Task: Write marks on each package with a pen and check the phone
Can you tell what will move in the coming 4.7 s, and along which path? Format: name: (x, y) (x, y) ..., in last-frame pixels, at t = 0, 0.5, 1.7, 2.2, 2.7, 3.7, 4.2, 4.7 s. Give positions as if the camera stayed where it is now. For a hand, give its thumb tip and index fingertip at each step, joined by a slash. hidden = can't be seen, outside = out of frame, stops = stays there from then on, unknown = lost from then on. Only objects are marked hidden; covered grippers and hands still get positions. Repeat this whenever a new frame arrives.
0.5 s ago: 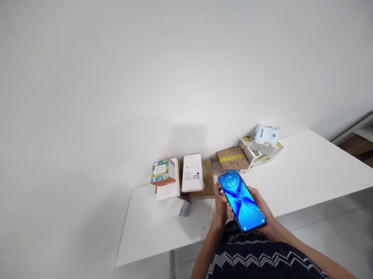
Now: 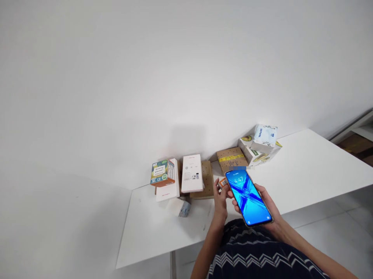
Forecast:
smartphone: (248, 198) (269, 190) (275, 198) stops
small orange and white box: hidden (228, 170) (227, 152) stops
large blue and white tissue pack: (265, 135) (265, 135) (269, 133) (257, 157) (223, 185) (225, 187) (231, 186) (231, 181)
right hand: (250, 184)/(234, 184) (265, 190)/(267, 184) (253, 140)/(259, 134) (273, 157)/(262, 154) (241, 176)/(229, 169) (245, 184)/(234, 173) (240, 189)/(235, 175) (235, 185)/(237, 171)

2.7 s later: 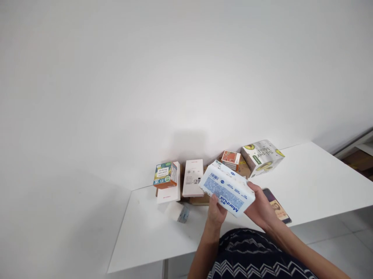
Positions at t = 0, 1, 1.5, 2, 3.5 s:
large blue and white tissue pack: (227, 188) (230, 190) (236, 189) (235, 185) (227, 178)
left hand: (213, 192)/(220, 185) (236, 201)/(208, 180) (240, 199)/(217, 181) (235, 195)/(216, 177) (234, 194)/(212, 176)
right hand: (245, 182)/(232, 175) (248, 190)/(237, 179) (243, 195)/(239, 181) (238, 191)/(240, 177) (239, 184)/(226, 188)

